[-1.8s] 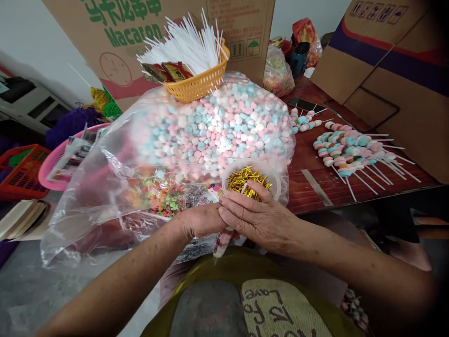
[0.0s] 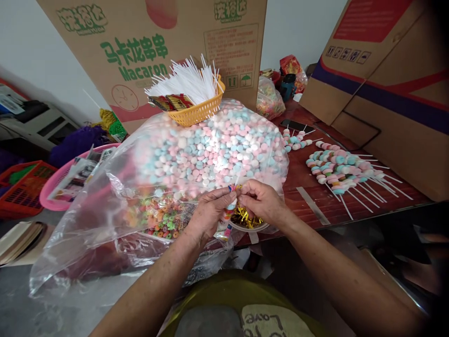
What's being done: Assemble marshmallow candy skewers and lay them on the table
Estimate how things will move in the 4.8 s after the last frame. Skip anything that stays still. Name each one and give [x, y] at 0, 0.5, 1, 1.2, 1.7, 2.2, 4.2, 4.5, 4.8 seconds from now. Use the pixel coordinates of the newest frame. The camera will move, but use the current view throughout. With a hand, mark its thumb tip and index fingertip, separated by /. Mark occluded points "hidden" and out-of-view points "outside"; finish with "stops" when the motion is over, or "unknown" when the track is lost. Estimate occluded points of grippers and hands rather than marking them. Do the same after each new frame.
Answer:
pastel marshmallow skewer: [228, 210] [223, 211] [225, 217] [225, 222] [217, 203] [168, 225] hidden hidden hidden
clear printed candy wrapper: [228, 208] [223, 209] [225, 217] [224, 224] [216, 203] [167, 221] hidden hidden hidden
gold twist tie: [237, 191] [238, 192] [235, 194] [228, 202] [223, 196] [169, 254] hidden hidden hidden
clear printed candy wrapper: hidden hidden hidden hidden hidden hidden [196, 225] [209, 227] [227, 228]
left hand: [239, 194]/[239, 194] [235, 192]/[233, 197] [230, 200]/[230, 209] [232, 209]/[232, 211] [209, 201]/[196, 186] [117, 201]/[170, 203] [198, 212]/[198, 218] [216, 228]/[213, 222] [231, 226]/[226, 238]
right hand: [238, 197]/[242, 198] [245, 196]/[244, 201] [234, 203]/[232, 193] [233, 210]/[231, 213] [223, 202]/[222, 209] [182, 249]/[181, 249] unknown

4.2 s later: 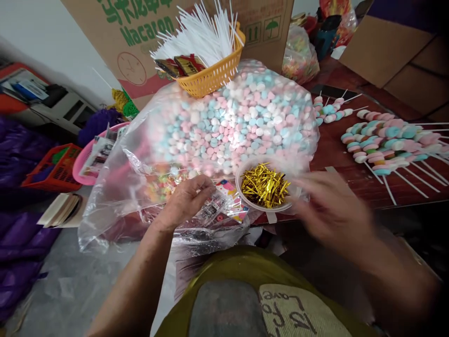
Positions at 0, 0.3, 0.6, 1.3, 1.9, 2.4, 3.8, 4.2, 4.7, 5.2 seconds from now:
pastel marshmallow skewer: hidden hidden hidden [381, 151] [282, 179] [288, 192] [282, 190] [281, 202] [271, 198] [270, 205]
clear printed candy wrapper: [213, 203] [227, 205] [246, 207] [238, 192] [230, 186] [227, 196] [256, 193] [254, 203] [252, 200] [262, 207]
left hand: [215, 190]/[214, 196] [234, 206]/[230, 201] [251, 205]/[245, 216] [235, 189]/[237, 187] [223, 188]/[231, 187] [226, 189]/[233, 188] [263, 206]/[256, 185] [266, 219]/[255, 209] [266, 220]/[265, 201] [276, 234]/[285, 176]

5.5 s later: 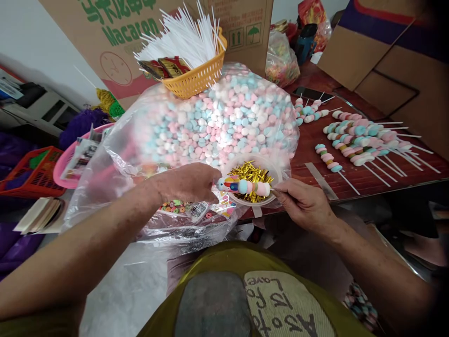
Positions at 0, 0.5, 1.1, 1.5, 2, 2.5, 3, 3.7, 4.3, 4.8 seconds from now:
pastel marshmallow skewer: [244, 187] [245, 193] [260, 183] [254, 191] [245, 193] [243, 189] [240, 194] [238, 199] [248, 198] [226, 202]
clear printed candy wrapper: [227, 188] [225, 195] [237, 187] [240, 193] [232, 196] [228, 198] [220, 197] [237, 200] [248, 198] [235, 196]
left hand: [214, 200]/[217, 189] [232, 218]/[233, 207] [243, 199]/[232, 188] [252, 216]/[245, 202] [244, 222]/[252, 183] [235, 189]/[230, 181] [213, 218]/[220, 210] [244, 219]/[240, 207] [262, 210]/[265, 181] [238, 202]/[235, 217]
right hand: [278, 193]/[273, 196] [289, 197]/[278, 195] [298, 188]/[290, 184] [300, 196]/[285, 195] [280, 197]/[269, 198] [275, 197]/[269, 200] [275, 196]/[268, 195] [264, 202]/[258, 206] [259, 194]/[261, 204] [258, 184]/[264, 195]

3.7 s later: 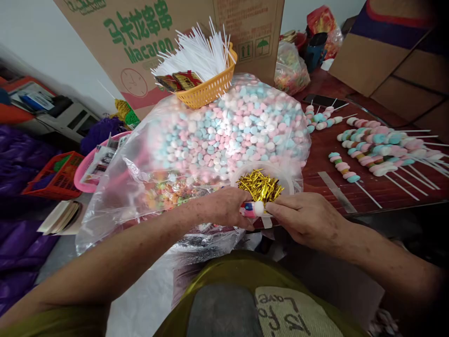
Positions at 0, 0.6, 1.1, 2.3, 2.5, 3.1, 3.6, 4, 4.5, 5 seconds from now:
pastel marshmallow skewer: [248, 209] [258, 208] [235, 212] [199, 262] [227, 230] [213, 226] [222, 218] [227, 219] [216, 238] [215, 233]
clear printed candy wrapper: [246, 210] [258, 208] [244, 206] [200, 260] [229, 225] [213, 224] [222, 216] [227, 218] [217, 235] [216, 230]
gold twist tie: hidden hidden hidden hidden hidden [253, 185] [226, 190] [228, 194] [227, 208] [227, 196]
left hand: [253, 230]/[249, 217] [273, 222]/[275, 191] [248, 213]/[244, 228] [236, 251]/[215, 261] [231, 236]/[229, 240] [223, 198]/[223, 200] [232, 194]/[233, 196] [233, 201]/[234, 210] [228, 213]/[231, 217] [227, 197]/[228, 207]
right hand: [275, 213]/[268, 217] [270, 205]/[272, 215] [269, 195]/[274, 206] [232, 249]/[222, 237] [236, 230]/[239, 242] [253, 186]/[255, 193] [233, 194]/[238, 203] [229, 198]/[241, 205] [224, 217]/[237, 222] [228, 204]/[237, 213]

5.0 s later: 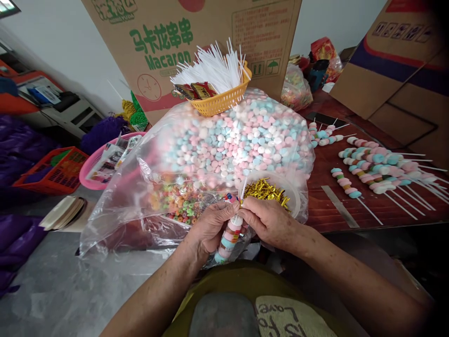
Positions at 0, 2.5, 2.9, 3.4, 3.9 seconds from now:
clear printed candy wrapper: hidden [213, 212] [212, 201] [221, 207] [193, 192]
stack of printed candy wrappers: [221, 210] [221, 210] [221, 227] [223, 229] [217, 214]
left hand: [244, 204]/[241, 213] [213, 200]/[212, 208] [206, 191]/[208, 196] [233, 201]/[227, 201] [192, 189]/[190, 199]

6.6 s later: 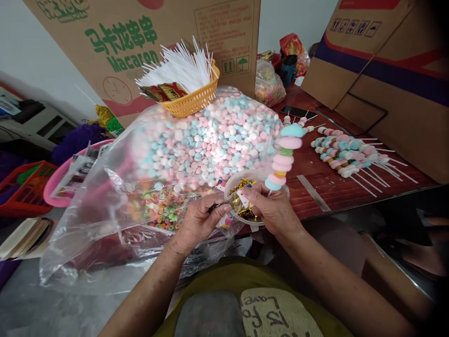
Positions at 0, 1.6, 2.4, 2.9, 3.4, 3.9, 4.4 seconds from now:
pastel marshmallow skewer: [283, 157] [256, 208] [245, 214] [241, 212] [241, 213] [240, 205] [244, 209]
clear printed candy wrapper: [235, 199] [235, 210] [225, 217] [226, 213] [236, 215] [230, 205] [227, 212]
left hand: [229, 208]/[229, 208] [248, 228]/[239, 213] [231, 244]/[229, 236] [233, 235]/[232, 222] [247, 227]/[239, 211] [218, 207]/[215, 202] [232, 231]/[230, 220]

